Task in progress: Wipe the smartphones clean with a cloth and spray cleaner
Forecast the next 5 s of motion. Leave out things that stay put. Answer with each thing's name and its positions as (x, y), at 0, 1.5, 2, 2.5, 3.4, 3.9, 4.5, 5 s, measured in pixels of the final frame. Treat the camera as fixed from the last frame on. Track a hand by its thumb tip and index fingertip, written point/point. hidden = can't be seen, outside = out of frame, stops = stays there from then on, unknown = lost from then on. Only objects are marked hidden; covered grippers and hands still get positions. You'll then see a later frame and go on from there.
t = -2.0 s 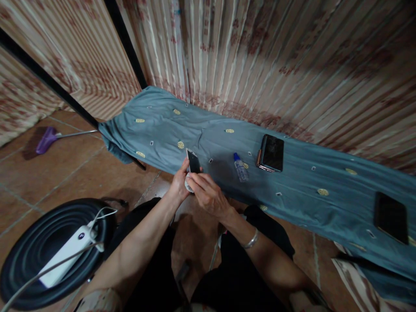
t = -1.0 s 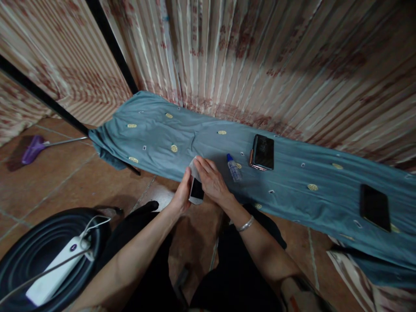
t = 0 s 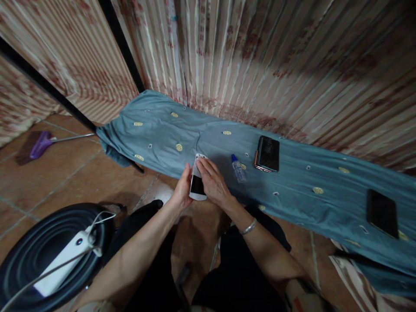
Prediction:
white smartphone: (198, 179) (195, 174) (191, 170) (190, 171) (199, 178) (200, 181) (199, 178) (195, 174)
small grey cleaning cloth: (198, 166) (202, 168) (197, 180) (188, 187) (194, 177) (197, 166) (201, 169) (200, 171)
left hand: (190, 164)/(204, 159) (186, 162)/(199, 159) (180, 160)/(194, 155) (179, 160)/(195, 157) (192, 166)/(204, 166) (195, 167)/(206, 165) (193, 165)/(205, 163) (186, 160)/(199, 158)
right hand: (203, 175)/(193, 161) (209, 174)/(200, 161) (205, 184)/(194, 172) (196, 191)/(184, 180) (199, 180)/(190, 166) (203, 177)/(194, 162) (206, 174)/(199, 160) (207, 176)/(199, 162)

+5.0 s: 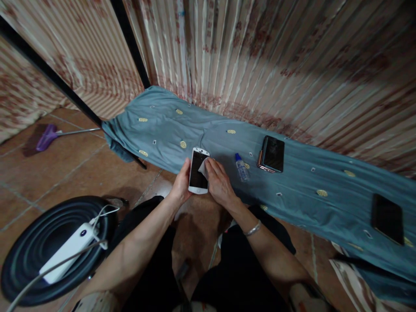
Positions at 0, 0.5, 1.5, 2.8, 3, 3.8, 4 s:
white smartphone: (198, 171) (194, 167) (195, 168) (204, 172) (205, 173) (207, 182) (208, 182)
small grey cleaning cloth: (203, 168) (200, 177) (190, 186) (215, 178) (215, 177) (211, 167) (214, 167)
left hand: (190, 157)/(203, 156) (183, 155)/(198, 153) (184, 154)/(199, 154) (210, 166)/(206, 159) (217, 170)/(209, 163) (215, 174)/(213, 173) (218, 176)/(218, 172)
right hand: (211, 174)/(203, 159) (207, 183)/(198, 168) (194, 188)/(184, 177) (212, 172)/(209, 170) (211, 172)/(207, 169) (216, 174)/(210, 156) (218, 171)/(213, 153)

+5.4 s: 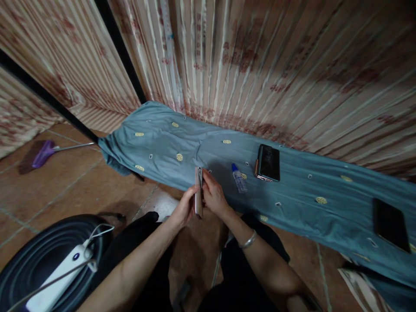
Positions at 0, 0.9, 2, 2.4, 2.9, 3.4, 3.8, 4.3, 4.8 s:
white smartphone: (198, 192) (192, 193) (189, 191) (191, 194) (192, 182) (192, 181) (192, 180) (200, 185) (209, 194)
small grey cleaning cloth: (202, 180) (197, 183) (195, 181) (191, 184) (186, 198) (197, 199) (208, 201) (213, 189) (218, 179)
left hand: (200, 183)/(206, 184) (188, 180)/(201, 178) (183, 177)/(195, 172) (184, 179)/(198, 173) (182, 170)/(200, 173) (181, 165)/(202, 167) (179, 165)/(201, 165) (188, 170)/(209, 168) (201, 178)/(216, 177)
right hand: (202, 182)/(196, 167) (199, 186)/(192, 174) (198, 186)/(189, 174) (196, 195)/(185, 178) (194, 216)/(179, 199) (204, 213)/(192, 199) (212, 208)/(202, 194) (217, 196)/(207, 184) (224, 187)/(215, 175)

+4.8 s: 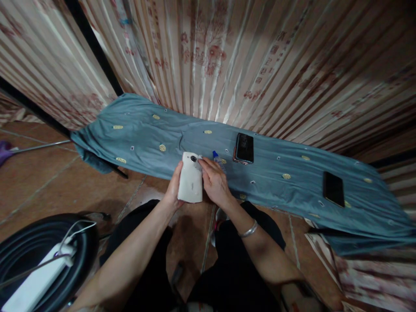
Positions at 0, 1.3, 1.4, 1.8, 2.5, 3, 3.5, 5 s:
white smartphone: (191, 178) (191, 178) (191, 177) (193, 180) (190, 178) (184, 170) (179, 170) (197, 183)
small grey cleaning cloth: (198, 164) (199, 161) (198, 162) (195, 166) (186, 172) (177, 185) (180, 184) (195, 163)
left hand: (183, 163)/(197, 162) (183, 163)/(199, 161) (183, 163)/(198, 160) (187, 165)/(200, 163) (182, 164)/(195, 161) (173, 161)/(190, 166) (166, 159)/(187, 157) (193, 169)/(200, 162)
right hand: (204, 170)/(196, 160) (205, 171)/(195, 160) (204, 172)/(192, 162) (202, 173)/(190, 162) (193, 179)/(179, 167) (182, 193)/(171, 183) (186, 192)/(175, 185) (199, 174)/(191, 159)

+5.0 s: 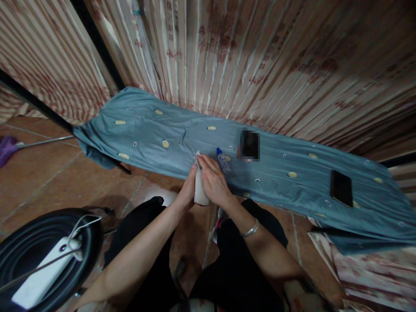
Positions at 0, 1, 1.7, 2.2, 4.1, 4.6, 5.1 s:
white smartphone: (200, 180) (192, 170) (196, 173) (202, 178) (199, 179) (198, 179) (194, 174)
small grey cleaning cloth: (198, 159) (199, 168) (203, 163) (204, 158) (206, 163) (207, 163) (201, 163)
left hand: (196, 165)/(203, 159) (182, 157)/(198, 155) (188, 159)/(203, 157) (196, 163)/(205, 158) (197, 163)/(207, 166) (196, 164)/(207, 166) (186, 159)/(202, 159)
right hand: (203, 172)/(195, 155) (203, 178)/(194, 162) (207, 173)/(200, 157) (207, 169)/(199, 151) (210, 168)/(200, 153) (211, 166)/(201, 152) (206, 170)/(197, 159)

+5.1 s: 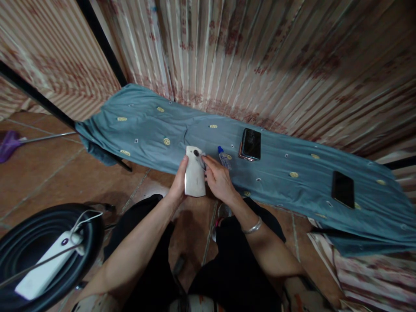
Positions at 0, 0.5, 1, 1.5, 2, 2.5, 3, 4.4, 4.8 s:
white smartphone: (195, 172) (194, 169) (195, 172) (195, 172) (190, 165) (186, 165) (191, 167) (185, 164) (183, 163)
small grey cleaning cloth: (202, 161) (200, 163) (191, 160) (191, 168) (184, 174) (190, 171) (199, 164) (185, 178) (181, 179)
left hand: (187, 157)/(203, 157) (184, 156)/(200, 155) (185, 157)/(200, 153) (185, 154)/(200, 157) (179, 153)/(199, 157) (175, 149)/(195, 153) (180, 152)/(196, 151) (179, 151)/(190, 157) (176, 151)/(190, 157)
right hand: (207, 168)/(198, 156) (206, 172)/(195, 160) (200, 174)/(187, 160) (199, 176)/(185, 164) (195, 182)/(180, 170) (198, 180)/(185, 166) (203, 173)/(194, 158) (193, 184)/(177, 175) (190, 189)/(175, 180)

